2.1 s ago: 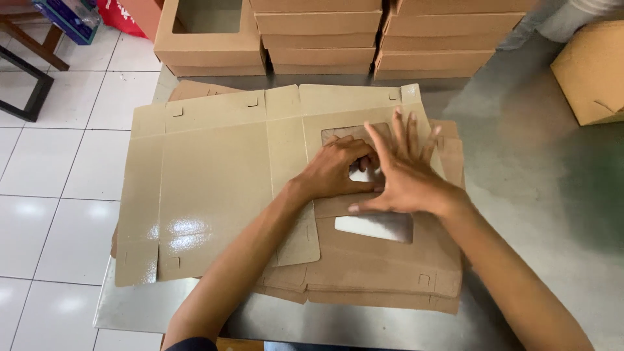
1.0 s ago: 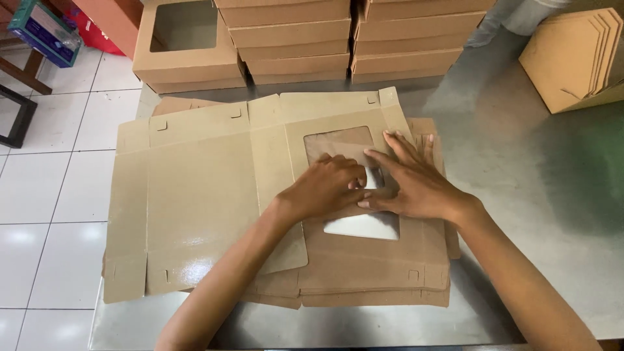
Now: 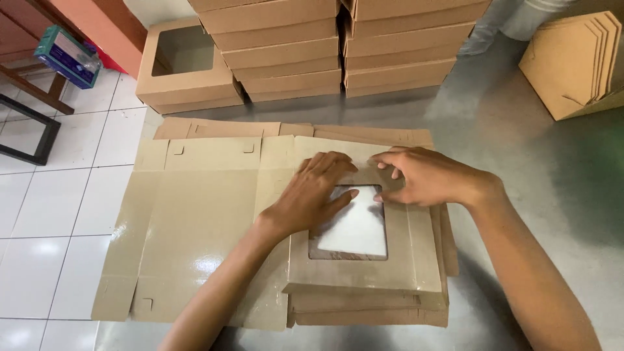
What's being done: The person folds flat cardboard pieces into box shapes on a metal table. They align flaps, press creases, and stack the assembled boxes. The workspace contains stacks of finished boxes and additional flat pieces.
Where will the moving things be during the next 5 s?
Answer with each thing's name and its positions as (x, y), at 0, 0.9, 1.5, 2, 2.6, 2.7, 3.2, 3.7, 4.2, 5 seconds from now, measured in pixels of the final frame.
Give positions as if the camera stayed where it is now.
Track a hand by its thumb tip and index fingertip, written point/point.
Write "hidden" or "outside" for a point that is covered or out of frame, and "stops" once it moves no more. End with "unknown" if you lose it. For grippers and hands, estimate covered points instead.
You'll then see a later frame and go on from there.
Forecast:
left hand: (350, 195)/(356, 172) (354, 178)/(345, 143) (360, 182)/(345, 183) (369, 212)/(358, 178) (376, 218)/(364, 180) (380, 222)/(365, 186) (383, 231)/(364, 186) (381, 228)/(363, 188) stops
right hand: (381, 200)/(380, 173) (403, 153)/(385, 144) (389, 166)/(377, 147) (392, 169)/(382, 146) (398, 170)/(397, 126) (396, 172)/(403, 118) (368, 175)/(389, 116) (317, 173)/(342, 119) (314, 175)/(340, 124) (398, 171)/(406, 115)

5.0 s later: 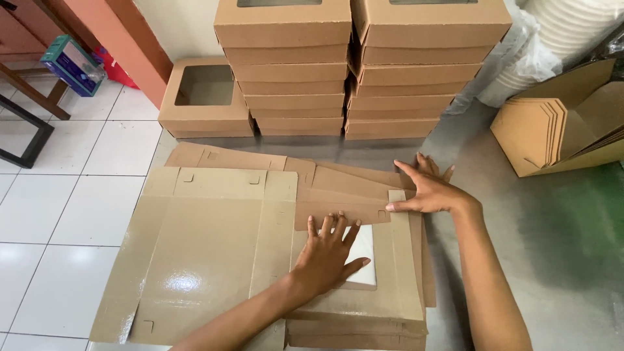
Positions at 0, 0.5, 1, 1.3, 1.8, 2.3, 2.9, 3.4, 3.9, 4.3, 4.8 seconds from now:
flat cardboard box blank with window: (257, 253) (258, 255) (258, 254) (259, 252) (259, 255) (257, 257) (249, 238) (287, 158) (284, 234) (274, 248) (274, 249)
left hand: (368, 259)/(356, 221) (371, 261)/(356, 221) (370, 262)/(356, 221) (367, 259)/(355, 224) (329, 229)/(334, 203) (328, 194)/(325, 194) (329, 142)/(292, 146) (349, 143)/(369, 152) (337, 297)/(353, 292) (313, 310)/(324, 323) (341, 310)/(344, 297)
right hand: (388, 210)/(396, 161) (329, 210)/(356, 162) (301, 209)/(322, 164) (336, 211)/(360, 166) (378, 216)/(388, 185) (352, 326)/(334, 320) (358, 321)/(339, 313) (365, 226)/(352, 206) (362, 217)/(368, 197) (398, 193)/(386, 187) (363, 213)/(370, 187)

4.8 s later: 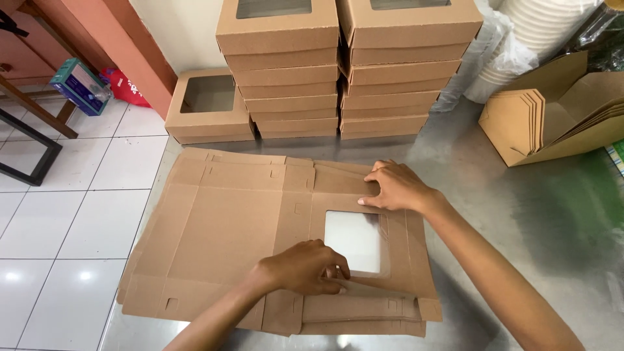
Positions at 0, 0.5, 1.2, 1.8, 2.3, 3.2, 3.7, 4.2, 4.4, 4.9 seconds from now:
left hand: (342, 292)/(344, 281) (345, 287)/(358, 218) (345, 287)/(350, 211) (345, 286)/(349, 217) (344, 289)/(347, 215) (344, 288)/(344, 221) (345, 286)/(348, 213) stops
right hand: (360, 204)/(366, 180) (357, 195)/(373, 183) (368, 211)/(369, 211) (398, 194)/(399, 181) (386, 193)/(404, 181) (326, 197)/(342, 171) (375, 193)/(381, 174) (401, 194)/(402, 173) (396, 194)/(399, 173) (363, 197)/(376, 174)

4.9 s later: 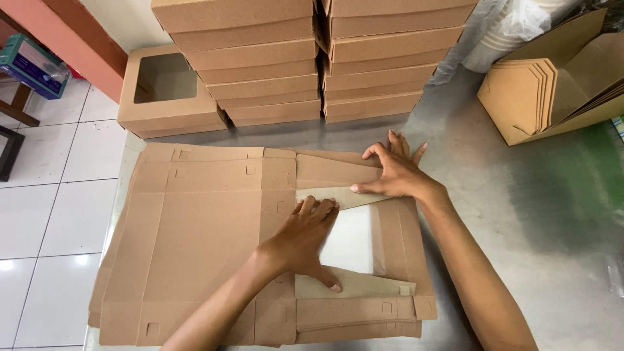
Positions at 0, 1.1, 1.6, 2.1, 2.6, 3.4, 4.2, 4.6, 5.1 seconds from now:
flat cardboard box blank with window: (260, 242) (260, 243) (260, 242) (259, 232) (258, 231) stops
left hand: (337, 296)/(337, 209) (338, 291)/(335, 212) (338, 287)/(336, 207) (332, 269)/(335, 191) (327, 261)/(334, 194) (327, 263)/(335, 193) (334, 261)/(334, 194) (333, 263)/(333, 195) (326, 256)/(332, 194)
right hand: (354, 191)/(367, 162) (313, 191)/(335, 158) (372, 287)/(376, 237) (353, 274)/(359, 239) (304, 320)/(303, 287) (397, 295)/(389, 271) (379, 281)/(368, 269) (352, 283)/(339, 270) (336, 266)/(311, 279)

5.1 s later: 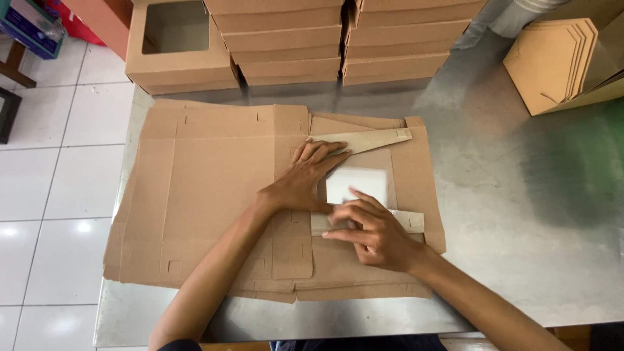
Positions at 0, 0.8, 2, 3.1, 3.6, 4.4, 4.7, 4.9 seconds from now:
left hand: (342, 217)/(349, 155) (349, 222)/(351, 155) (338, 214)/(345, 158) (347, 223)/(349, 156) (345, 219)/(347, 154) (349, 224)/(347, 155) (352, 226)/(351, 150) (353, 205)/(348, 143)
right hand: (351, 225)/(326, 237) (411, 228)/(413, 188) (306, 228)/(316, 155) (354, 233)/(367, 164) (320, 231)/(335, 160) (407, 224)/(409, 148) (376, 232)/(382, 158) (378, 234)/(374, 185)

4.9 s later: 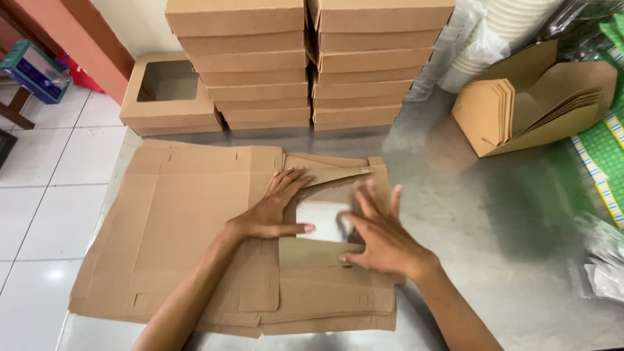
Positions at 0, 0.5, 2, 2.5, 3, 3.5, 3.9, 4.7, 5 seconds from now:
flat cardboard box blank with window: (248, 220) (243, 219) (195, 162) (249, 253) (252, 252) (253, 250) (277, 233) (283, 220) (283, 221)
left hand: (316, 235)/(314, 178) (298, 171)/(302, 150) (290, 182)/(265, 152) (298, 312)/(300, 326) (306, 298)/(315, 303) (303, 295)/(314, 307) (332, 294)/(350, 298) (301, 312)/(316, 261) (302, 256)/(306, 253)
right hand: (341, 263)/(337, 216) (337, 267)/(333, 261) (319, 193)/(307, 206) (362, 173)/(346, 179) (337, 199)/(341, 177) (339, 196)/(342, 197) (357, 171)/(355, 155) (325, 241)/(318, 215) (325, 243)/(319, 217)

